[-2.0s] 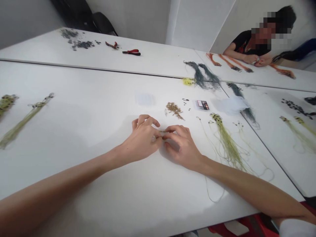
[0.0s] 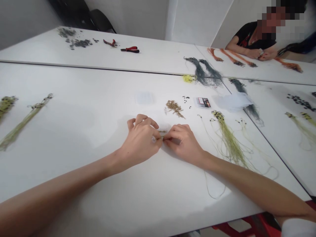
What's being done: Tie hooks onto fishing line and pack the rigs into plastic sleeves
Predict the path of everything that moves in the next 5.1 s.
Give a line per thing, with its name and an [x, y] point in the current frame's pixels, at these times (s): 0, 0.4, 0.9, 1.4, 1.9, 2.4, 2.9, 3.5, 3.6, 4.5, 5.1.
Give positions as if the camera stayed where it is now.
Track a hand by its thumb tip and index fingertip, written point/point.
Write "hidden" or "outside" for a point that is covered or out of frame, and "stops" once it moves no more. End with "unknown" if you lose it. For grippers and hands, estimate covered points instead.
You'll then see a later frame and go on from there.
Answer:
left hand: [159, 138]/[160, 146] [159, 137]/[159, 147] [159, 138]/[160, 143] [157, 128]/[162, 126] [147, 155]/[157, 147] [150, 155]/[154, 148] [147, 155]/[156, 146] [155, 150]/[159, 147] [156, 151]/[158, 147] [184, 190]/[187, 193] [187, 186]/[190, 192]
right hand: [168, 141]/[164, 144] [168, 141]/[166, 145] [168, 140]/[165, 145] [168, 140]/[165, 144] [166, 140]/[166, 144] [168, 144]/[164, 145] [168, 146]/[164, 144] [168, 145]/[165, 145] [168, 145]/[165, 145] [178, 127]/[175, 127] [224, 115]/[225, 116]

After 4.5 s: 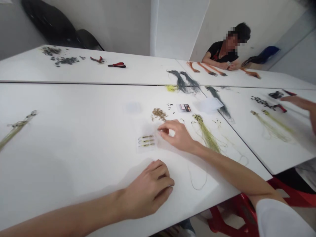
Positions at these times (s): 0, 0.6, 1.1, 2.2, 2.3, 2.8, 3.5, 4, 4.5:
green fishing line rig with hook: hidden hidden hidden [203, 118] [203, 118] [207, 117] [208, 116] [249, 111] [167, 151]
left hand: [170, 187]/[173, 190] [172, 183]/[176, 189] [171, 183]/[177, 189] [171, 184]/[176, 190] [171, 184]/[176, 190] [170, 184]/[177, 190] [171, 185]/[176, 190] [171, 184]/[177, 190] [160, 155]/[160, 150]
right hand: [161, 132]/[159, 132] [203, 118]/[204, 119] [202, 118]/[202, 119] [204, 118]/[205, 119] [204, 119]/[205, 120] [208, 116]/[207, 118] [209, 115]/[209, 116] [270, 96]/[259, 98] [171, 150]/[172, 153]

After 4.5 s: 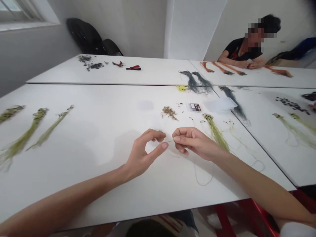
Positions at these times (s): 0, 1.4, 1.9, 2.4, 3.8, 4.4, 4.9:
green fishing line rig with hook: [172, 141] [213, 119] [197, 129] [189, 129] [179, 133] [177, 135] [177, 137]
left hand: [166, 145]/[166, 141] [165, 115]/[165, 117] [158, 115]/[159, 117] [170, 115]/[169, 120] [179, 134]/[177, 131] [176, 135]/[179, 135] [176, 138]/[178, 134]
right hand: [175, 140]/[176, 144] [214, 118]/[212, 120] [198, 129]/[198, 129] [192, 130]/[191, 130] [182, 134]/[181, 135] [179, 137]/[179, 139] [179, 137]/[178, 139]

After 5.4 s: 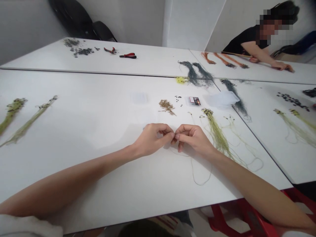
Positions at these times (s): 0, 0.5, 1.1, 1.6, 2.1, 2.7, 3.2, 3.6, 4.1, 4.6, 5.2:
green fishing line rig with hook: [175, 136] [172, 132] [172, 132] [172, 133] [172, 132] [174, 135] [173, 127] [176, 135] [174, 129] [175, 132] [175, 132]
left hand: [173, 134]/[174, 140] [168, 132]/[169, 137] [167, 129]/[168, 134] [168, 131]/[168, 137] [167, 129]/[167, 134] [171, 135]/[174, 138] [166, 126]/[167, 131] [172, 137]/[174, 140] [168, 128]/[169, 132] [173, 133]/[174, 137] [170, 132]/[170, 138]
right hand: [176, 136]/[177, 138] [174, 135]/[175, 138] [175, 136]/[175, 136] [175, 138]/[176, 139] [177, 138]/[177, 139] [178, 138]/[178, 140] [178, 135]/[178, 135] [180, 132]/[180, 134] [178, 131]/[180, 132] [178, 132]/[179, 135] [179, 134]/[180, 136]

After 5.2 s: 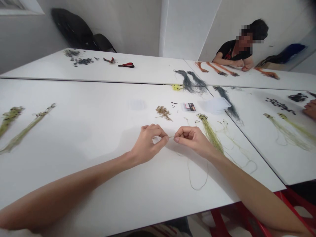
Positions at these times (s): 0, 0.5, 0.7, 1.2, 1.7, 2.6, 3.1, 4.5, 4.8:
green fishing line rig with hook: [171, 138] [174, 142] [176, 145] [173, 140] [172, 140] [173, 150] stops
left hand: [167, 138]/[167, 143] [170, 145]/[171, 150] [173, 149]/[174, 156] [171, 142]/[175, 146] [171, 136]/[175, 141] [169, 152]/[174, 151] [166, 150]/[176, 149] [167, 148]/[175, 148] [169, 148]/[174, 147]
right hand: [176, 139]/[177, 141] [176, 140]/[177, 143] [176, 142]/[177, 144] [177, 142]/[173, 137] [179, 139]/[176, 140] [174, 156]/[172, 157] [176, 154]/[174, 154] stops

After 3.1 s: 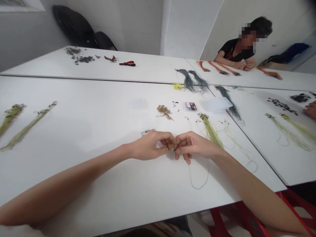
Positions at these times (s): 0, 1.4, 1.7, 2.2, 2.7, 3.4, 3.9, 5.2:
green fishing line rig with hook: [175, 147] [174, 148] [174, 148] [175, 142] [176, 143] [177, 145] [175, 145] [176, 141]
left hand: [167, 149]/[176, 148] [168, 147]/[175, 147] [169, 147]/[175, 146] [174, 143]/[175, 144] [176, 142]/[179, 144] [176, 146]/[178, 148] [176, 144]/[175, 148] [175, 140]/[177, 143]
right hand: [177, 153]/[174, 153] [177, 156]/[175, 154] [177, 153]/[176, 152] [178, 147]/[178, 149] [178, 146]/[180, 151] [178, 150]/[179, 152] [177, 151]/[177, 151] [180, 144]/[175, 144]

